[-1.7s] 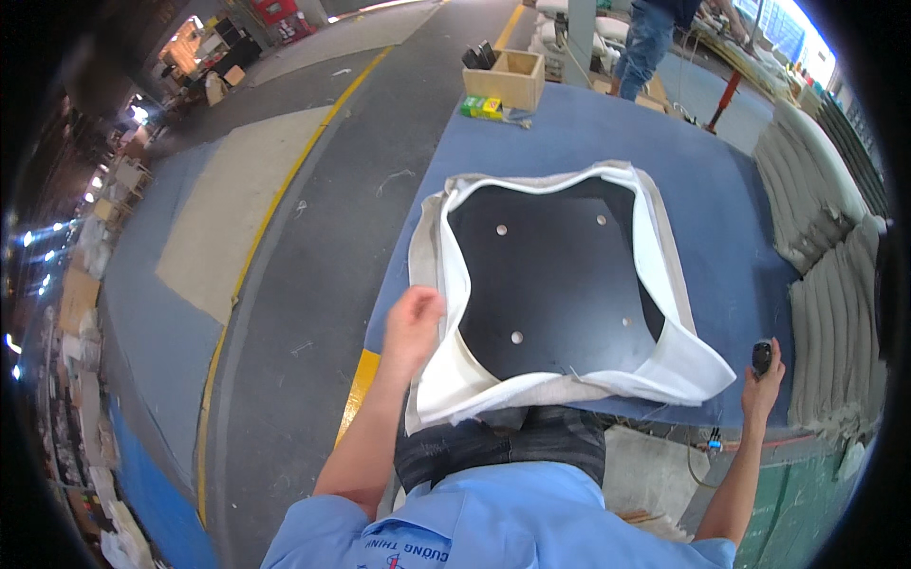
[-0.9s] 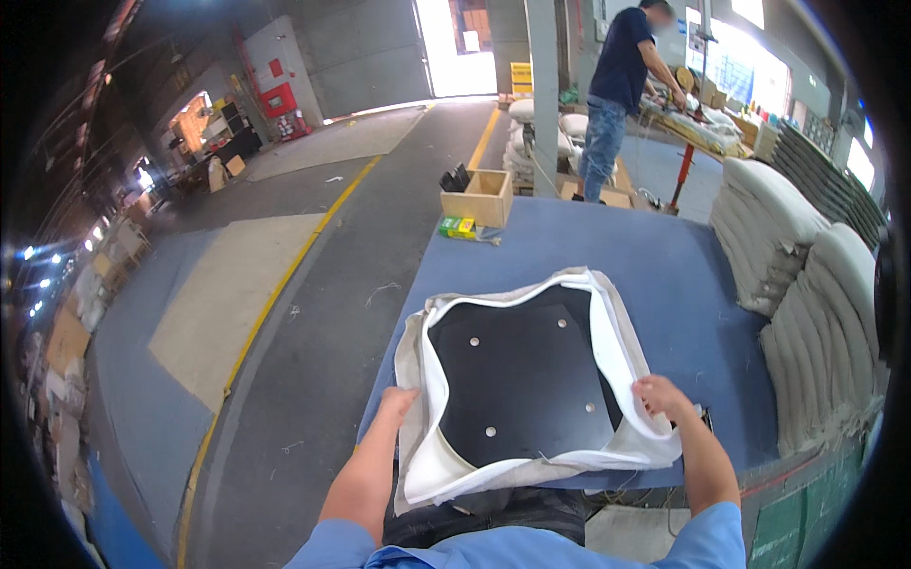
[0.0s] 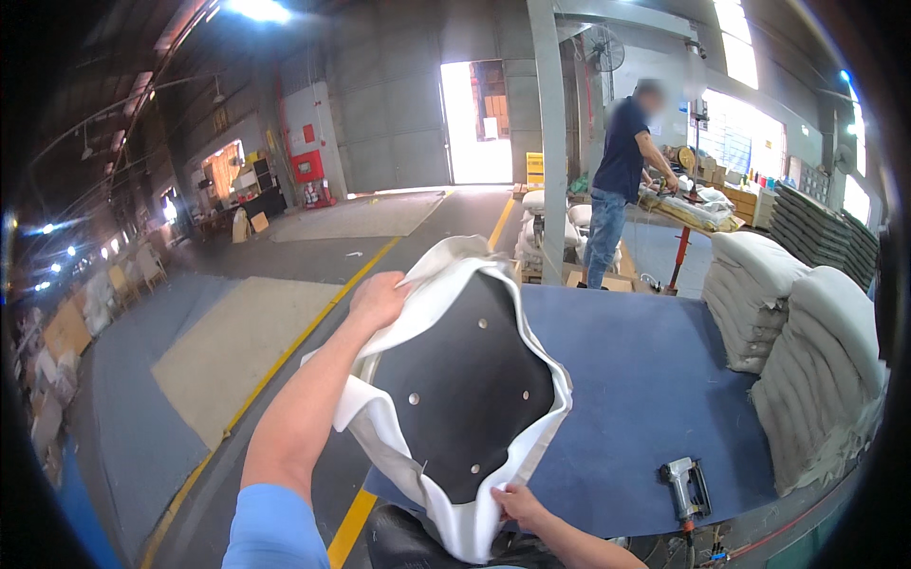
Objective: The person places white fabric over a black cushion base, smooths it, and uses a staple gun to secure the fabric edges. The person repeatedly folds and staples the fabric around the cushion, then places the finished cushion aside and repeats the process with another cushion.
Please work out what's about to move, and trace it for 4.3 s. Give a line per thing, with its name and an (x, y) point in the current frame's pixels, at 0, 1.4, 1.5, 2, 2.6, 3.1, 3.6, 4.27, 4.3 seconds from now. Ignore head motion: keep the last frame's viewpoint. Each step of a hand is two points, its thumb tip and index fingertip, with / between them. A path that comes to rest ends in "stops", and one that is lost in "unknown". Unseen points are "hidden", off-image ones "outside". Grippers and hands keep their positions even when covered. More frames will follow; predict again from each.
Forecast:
fabric-covered cushion with black base: (458, 391) (484, 406) (486, 403) (499, 411) (529, 420) (539, 412) (570, 393) (571, 312) (577, 314)
left hand: (410, 285)/(401, 289) (502, 425)/(502, 421) (499, 443)/(501, 431) (493, 469)/(499, 460) (475, 464)/(484, 453) (490, 459)/(495, 441) (621, 267)/(616, 261) (589, 331)/(588, 249) (586, 337)/(589, 247)
right hand: (487, 490)/(488, 497) (582, 303)/(574, 323) (579, 305)/(573, 332) (584, 332)/(575, 360) (573, 354)/(564, 356) (590, 325)/(573, 347) (585, 350)/(577, 348) (503, 417)/(496, 394) (496, 424)/(485, 405)

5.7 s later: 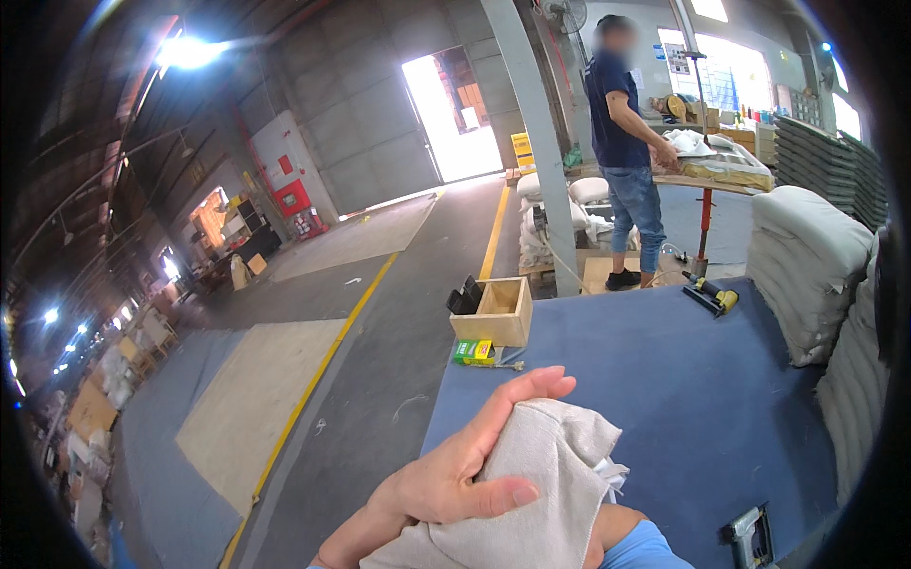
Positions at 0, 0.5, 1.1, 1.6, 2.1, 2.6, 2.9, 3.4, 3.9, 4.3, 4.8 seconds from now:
fabric-covered cushion with black base: (520, 519) (485, 550) outside outside outside (501, 560) outside outside outside outside outside
silver pneumatic staple gun: (749, 541) (749, 541) (749, 541) (749, 541) (749, 541) (749, 541) (749, 541) (749, 541) (749, 541) (749, 541) (734, 557)
left hand: (540, 492)/(554, 372) (480, 551)/(474, 432) (436, 559)/(439, 471) outside/(447, 483) (536, 417)/(609, 350) (594, 480)/(537, 323) (491, 525)/(457, 402) outside/(333, 549) outside/(315, 565) outside/(295, 518) (373, 525)/(361, 453)
right hand: outside/(466, 555) outside outside outside outside outside/(506, 528) outside/(475, 567) outside outside (682, 522)/(685, 523) (742, 538)/(751, 530)

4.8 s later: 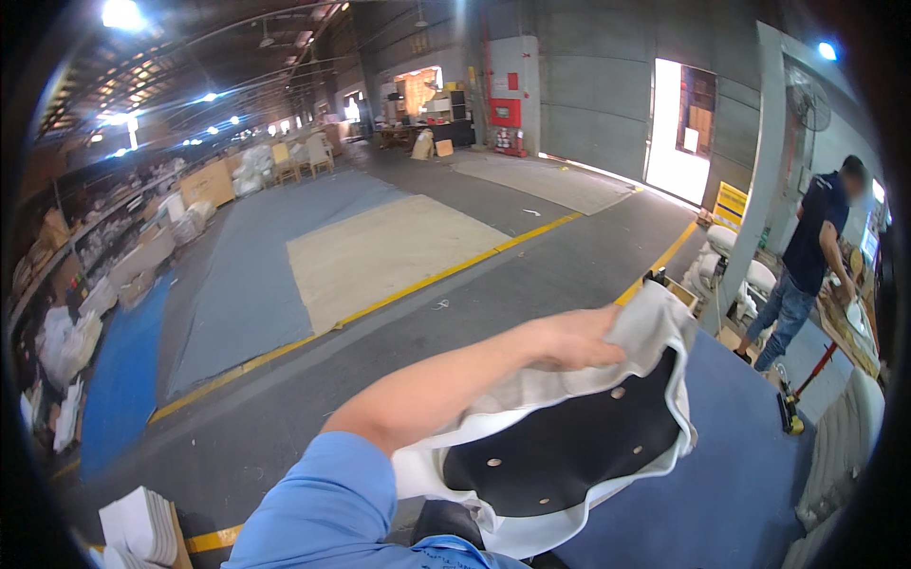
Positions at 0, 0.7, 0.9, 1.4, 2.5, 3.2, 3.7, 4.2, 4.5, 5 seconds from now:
fabric-covered cushion with black base: (555, 434) (598, 436) (596, 440) (592, 441) (565, 436) (531, 431) (562, 348) (657, 444) (614, 438) (595, 436)
silver pneumatic staple gun: outside (710, 551) (727, 479) (700, 421) outside outside stops
left hand: (624, 359)/(627, 316) (671, 374)/(668, 336) (666, 376)/(667, 336) (656, 382)/(657, 342) (519, 362)/(526, 324) (419, 402)/(421, 359) (400, 411)/(398, 376) (532, 472)/(544, 416) (577, 359)/(628, 333) (549, 350)/(579, 337)
right hand: outside (704, 546)/(730, 522) (700, 490)/(742, 437) (665, 437)/(700, 388) outside/(703, 543) (635, 462)/(617, 452) (716, 304)/(689, 297) (638, 360)/(623, 349) (616, 423)/(595, 411) (515, 546)/(585, 499)

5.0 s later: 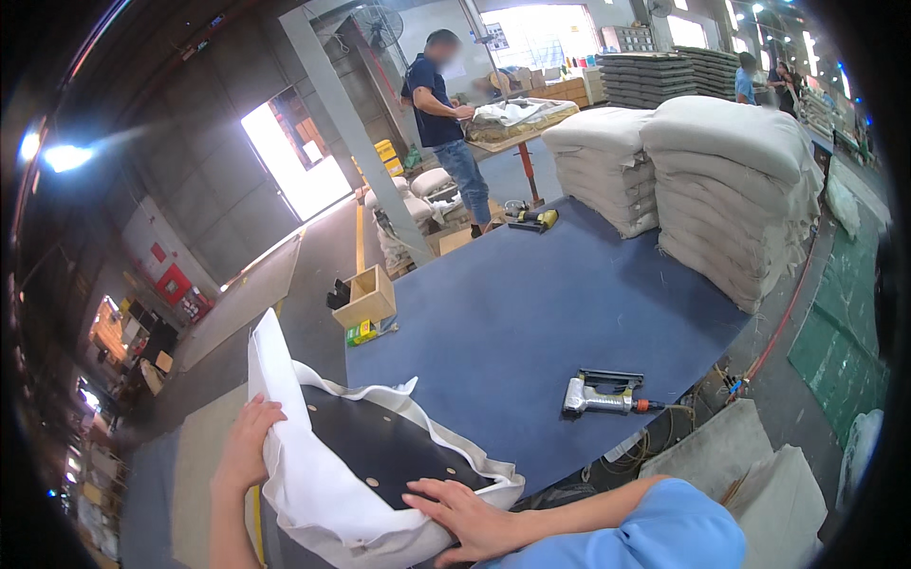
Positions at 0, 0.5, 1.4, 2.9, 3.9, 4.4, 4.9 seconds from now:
fabric-covered cushion with black base: (363, 455) (378, 410) (370, 444) (433, 448) (455, 421) (421, 442) (445, 412)
left hand: (283, 448)/(282, 422) (291, 465)/(272, 425) (349, 422)/(343, 407) (468, 396)/(468, 365) (456, 385)/(454, 369) (412, 406)/(453, 417) (429, 396)/(460, 387)
right hand: (437, 556)/(407, 492) (496, 449)/(462, 392) (397, 354)/(354, 313) (471, 436)/(459, 436) (353, 523)/(351, 506) (350, 521)/(358, 508) (362, 527)/(352, 508)

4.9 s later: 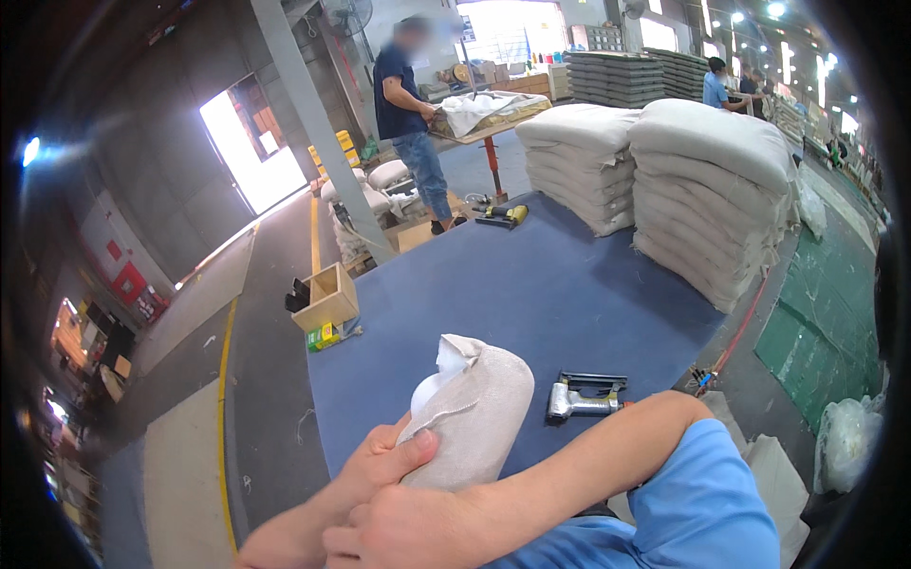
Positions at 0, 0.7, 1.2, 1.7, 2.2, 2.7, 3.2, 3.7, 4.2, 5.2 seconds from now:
fabric-covered cushion with black base: (448, 448) (455, 462) (470, 479) (493, 481) (488, 487) (464, 494) (389, 474) (399, 457) (398, 441) (400, 431)
left hand: (432, 435)/(458, 415) (443, 432)/(458, 402) (455, 429)/(472, 408) (491, 425)/(504, 420) (495, 442)/(498, 449) (531, 453)/(530, 456) (438, 414)/(431, 424) (445, 437)/(441, 443) stops
right hand: outside/(357, 563) (547, 448)/(536, 298) (453, 562)/(370, 489) (492, 365)/(490, 361) (560, 428)/(545, 437) (506, 469)/(477, 471) (471, 385)/(450, 395) (485, 340)/(461, 337) (485, 354)/(470, 347) (462, 393)/(466, 385)

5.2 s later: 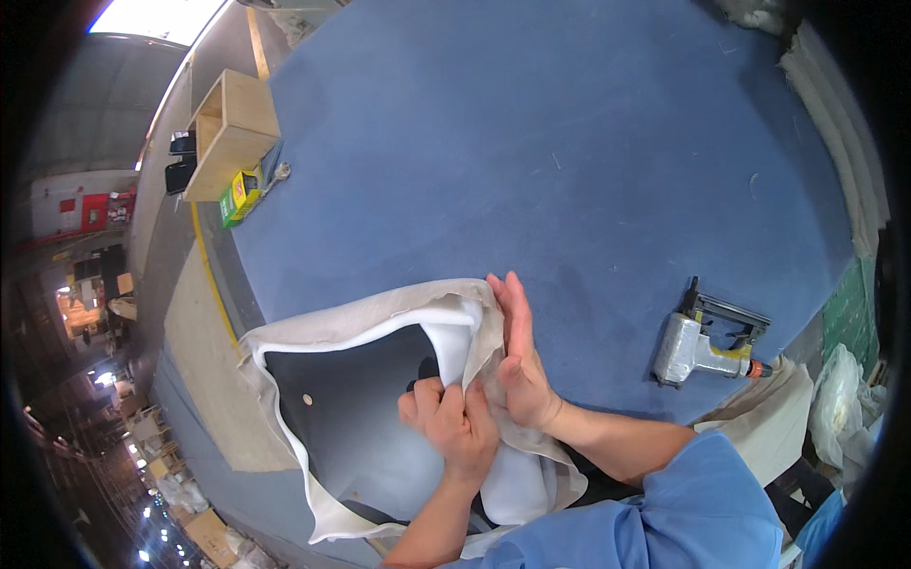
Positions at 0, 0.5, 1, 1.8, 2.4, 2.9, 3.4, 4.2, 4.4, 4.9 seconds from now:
fabric-covered cushion with black base: (399, 420) (396, 445) (397, 440) (399, 445) (397, 438) (379, 435) (400, 429) (391, 430) stops
silver pneumatic staple gun: (707, 341) (707, 341) (707, 341) (707, 341) (707, 341) (707, 341) (707, 341) (562, 365) (525, 355) (517, 353)
left hand: (476, 386)/(474, 403) (472, 367)/(470, 386) (462, 354)/(459, 368) (472, 351)/(470, 366) (474, 348)/(472, 358) (475, 349)/(475, 358) (487, 344)/(484, 349) (486, 349)/(485, 353) stops
right hand: (518, 361)/(512, 276) (483, 390)/(491, 322) (520, 285)/(503, 258) (485, 393)/(501, 323) (608, 252)/(603, 246) (299, 284)/(327, 271) (723, 321)/(725, 304) (571, 406)/(527, 341) (548, 392)/(503, 334) (541, 383)/(491, 343)

